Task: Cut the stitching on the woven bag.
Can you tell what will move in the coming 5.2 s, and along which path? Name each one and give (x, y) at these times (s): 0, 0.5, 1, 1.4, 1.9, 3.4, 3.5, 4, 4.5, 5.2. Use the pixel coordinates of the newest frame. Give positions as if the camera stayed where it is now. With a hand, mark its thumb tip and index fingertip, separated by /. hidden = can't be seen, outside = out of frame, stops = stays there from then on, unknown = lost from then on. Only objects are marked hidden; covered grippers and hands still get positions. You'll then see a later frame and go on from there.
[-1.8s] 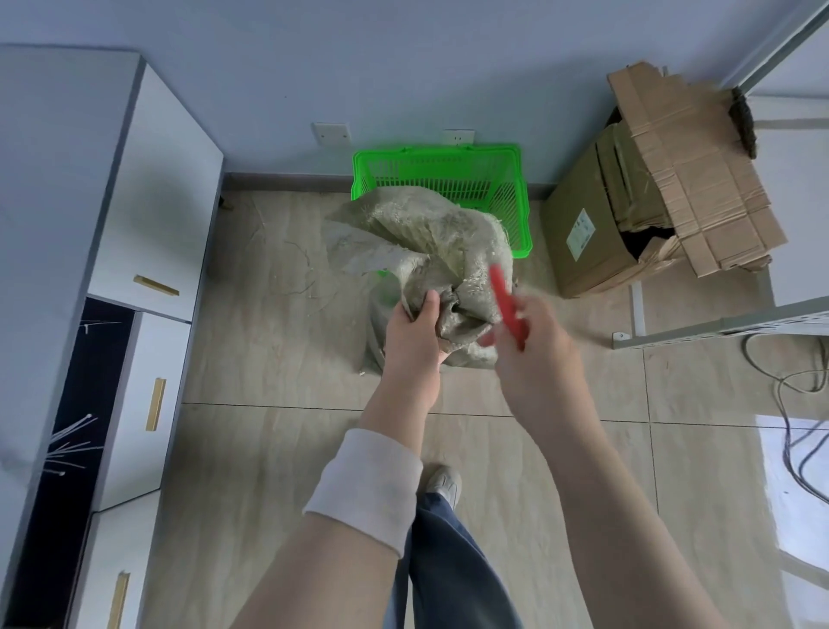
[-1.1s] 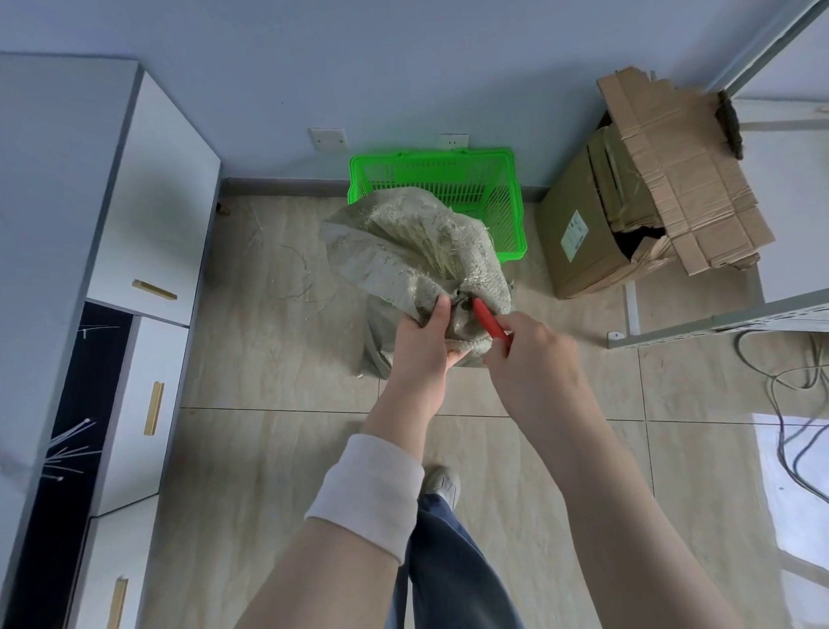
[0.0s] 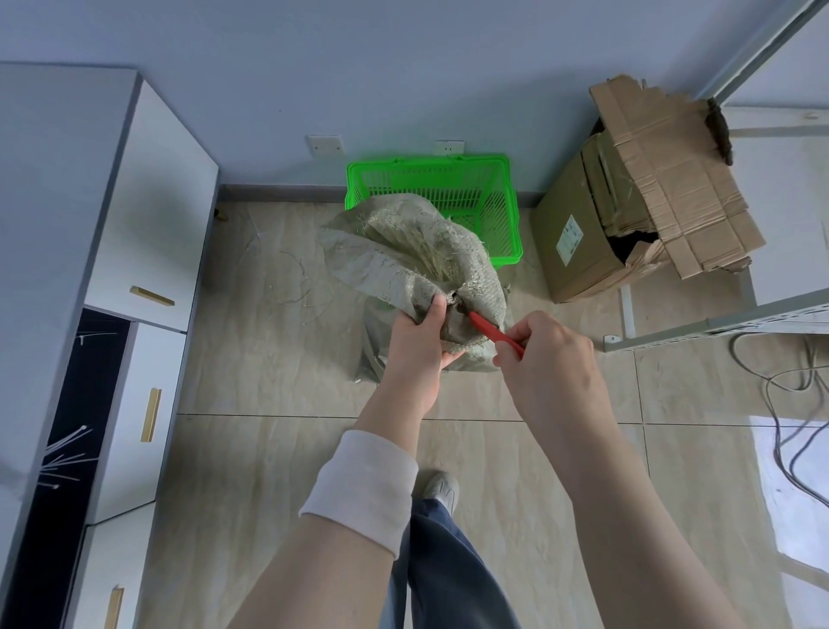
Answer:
gray-green woven bag: (417, 276) (419, 274) (418, 273) (415, 271) (420, 255) (411, 255) (411, 254) (429, 284) (417, 280) (415, 306)
red utility knife: (494, 332) (485, 330) (493, 324) (488, 323) (477, 284) (475, 266) (478, 259) (539, 244) (509, 293) (558, 319)
left hand: (441, 295)/(441, 300) (444, 300)/(448, 301) (442, 295)/(446, 294) (426, 288)/(433, 289) (432, 244)/(449, 258) (437, 233)/(449, 264) (449, 237)/(459, 267) (421, 272)/(434, 274) (408, 296)/(404, 286) (375, 341)/(365, 331)
right hand: (501, 335)/(506, 339) (492, 333)/(495, 334) (506, 324)/(510, 324) (489, 330)/(489, 330) (477, 290)/(476, 290) (482, 269)/(476, 275) (487, 260)/(482, 266) (544, 256)/(529, 264) (476, 299)/(477, 304) (522, 331)/(533, 341)

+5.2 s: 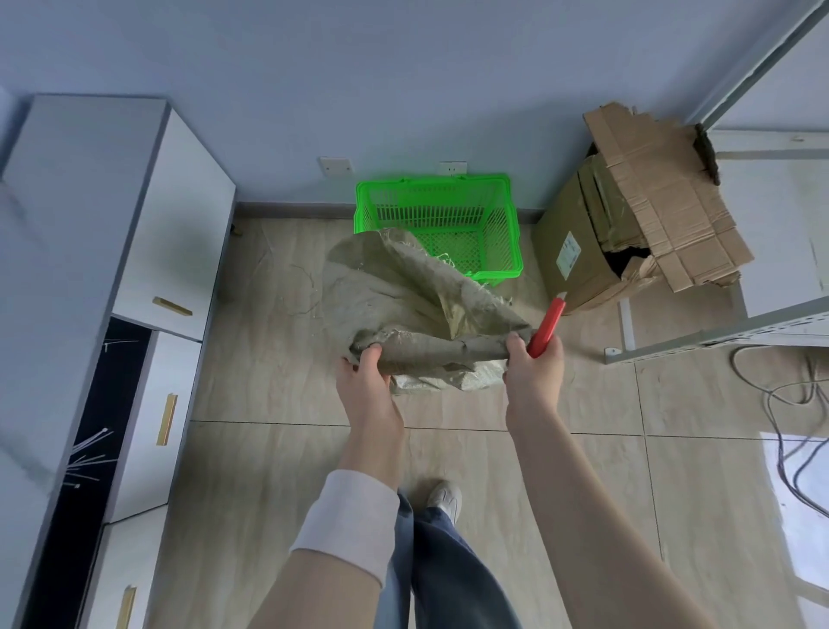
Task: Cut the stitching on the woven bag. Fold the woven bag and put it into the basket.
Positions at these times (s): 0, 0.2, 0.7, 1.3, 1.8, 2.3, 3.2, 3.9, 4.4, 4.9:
gray-green woven bag: (417, 315) (418, 312) (418, 314) (414, 308) (408, 265) (425, 252) (467, 146) outside (411, 62) (451, 155)
red utility knife: (547, 327) (529, 338) (537, 344) (521, 348) (442, 239) (459, 198) outside hidden hidden hidden
left hand: (381, 346)/(371, 337) (376, 330)/(360, 326) (377, 334)/(362, 329) (377, 321)/(358, 316) (348, 214)/(408, 234) (365, 172)/(445, 206) (496, 206)/(459, 204) outside (304, 60)/outside (410, 44)/(424, 54)
right hand: (515, 338)/(524, 347) (544, 319)/(511, 319) (534, 344)/(526, 330) (511, 320)/(499, 320) (412, 248)/(418, 243) (439, 209)/(433, 214) outside (395, 100)/(437, 89) outside outside

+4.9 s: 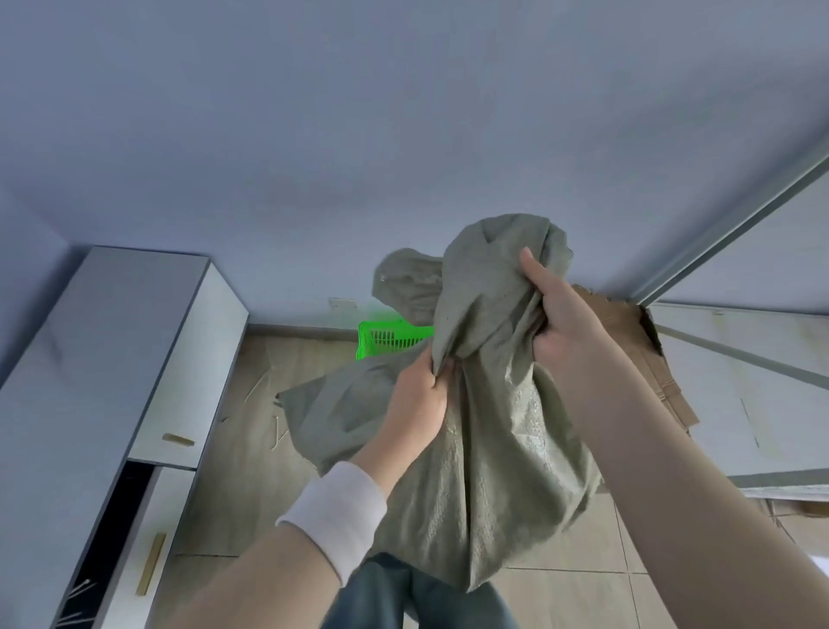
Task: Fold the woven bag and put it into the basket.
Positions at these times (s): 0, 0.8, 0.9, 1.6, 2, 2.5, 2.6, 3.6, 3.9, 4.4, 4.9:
gray-green woven bag: (466, 396) (475, 397) (474, 400) (450, 379) (442, 372) (443, 349) (443, 349) (442, 346) (451, 328) (457, 315) (453, 328)
red utility knife: hidden (527, 337) (521, 337) (479, 319) (465, 312) (489, 375) (484, 389) (481, 368) (519, 337) (510, 303) (484, 334)
right hand: (511, 245)/(486, 258) (521, 351)/(512, 357) (513, 349)/(505, 355) unknown

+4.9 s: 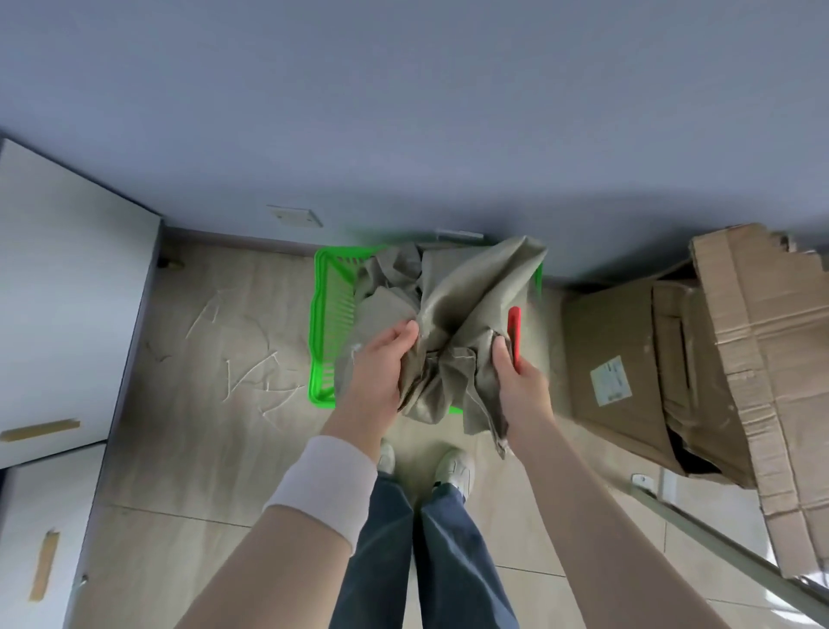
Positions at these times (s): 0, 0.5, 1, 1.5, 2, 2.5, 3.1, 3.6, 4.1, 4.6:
gray-green woven bag: (443, 331) (447, 326) (453, 319) (451, 318) (449, 324) (450, 332) (442, 318) (432, 336) (454, 309) (428, 308)
red utility knife: (514, 337) (489, 337) (502, 330) (503, 325) (518, 330) (513, 343) (530, 297) (586, 304) (636, 269) (618, 252)
left hand: (420, 330)/(433, 334) (406, 329)/(457, 337) (399, 309)/(442, 323) (405, 301)/(452, 323) (312, 271)/(287, 265) (418, 323)/(395, 304) (412, 356)/(421, 362) (308, 318)/(336, 315) (333, 296)/(363, 287) (314, 298)/(336, 280)
right hand: (494, 336)/(480, 367) (504, 321)/(473, 358) (467, 329)/(468, 351) (466, 328)/(471, 346) (484, 337)/(489, 357) (477, 350)/(478, 361) (481, 316)/(481, 331) (546, 311)/(531, 353) (554, 273)/(528, 309) (526, 269)/(510, 313)

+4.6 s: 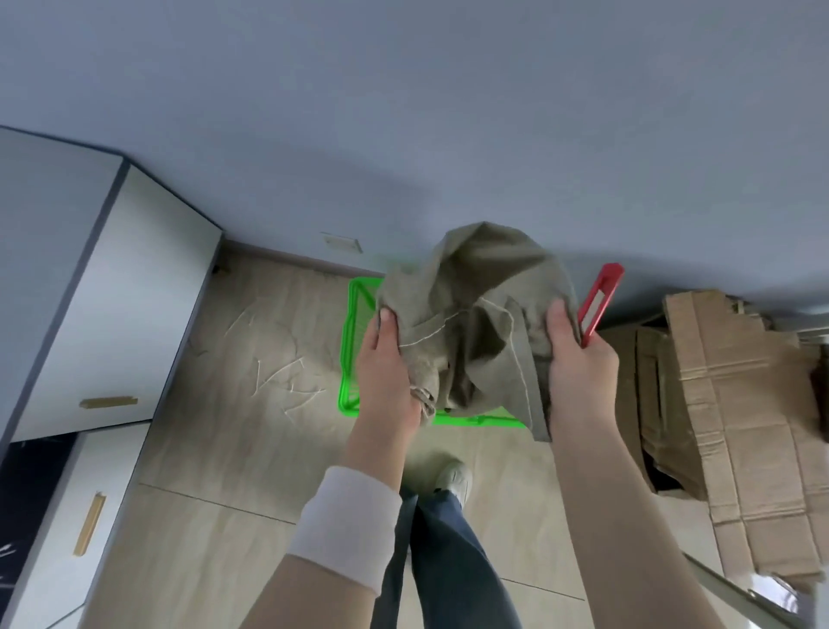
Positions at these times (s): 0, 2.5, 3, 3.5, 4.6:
gray-green woven bag: (477, 327) (506, 337) (469, 336) (498, 300) (495, 275)
red utility knife: (598, 303) (614, 347) (551, 323) (820, 234) outside
left hand: (393, 313)/(407, 302) (410, 286)/(396, 293) (548, 336)/(535, 350) (305, 213)/(338, 232) (465, 170)/(451, 54)
right hand: (540, 308)/(528, 336) (573, 340)/(565, 351) (519, 325)/(505, 342) (751, 250)/(714, 288) outside

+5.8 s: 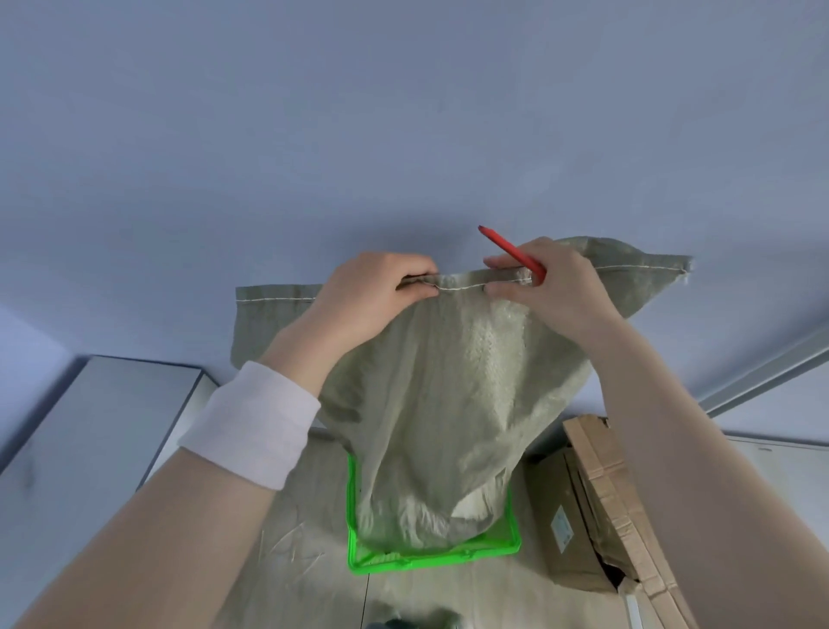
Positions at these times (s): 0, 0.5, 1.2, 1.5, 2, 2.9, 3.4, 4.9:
gray-green woven bag: (443, 383) (447, 366) (501, 358) (485, 368) (487, 346) (456, 293) (459, 313) (498, 337)
red utility knife: (513, 254) (587, 175) (514, 144) (508, 178) (528, 113) (589, 192) (542, 250) (617, 156)
left hand: (438, 282)/(435, 285) (415, 220)/(422, 216) (456, 202)/(479, 202) (468, 204)/(497, 202) (504, 176)/(501, 143) (377, 102)/(344, 101) (404, 106)/(357, 112) (496, 275)/(476, 219)
right hand: (479, 284)/(483, 263) (536, 204)/(544, 212) (516, 143)/(537, 162) (481, 215)/(536, 219) (495, 148)/(503, 146) (517, 204)/(548, 185) (482, 260)/(545, 281) (557, 171)/(531, 194)

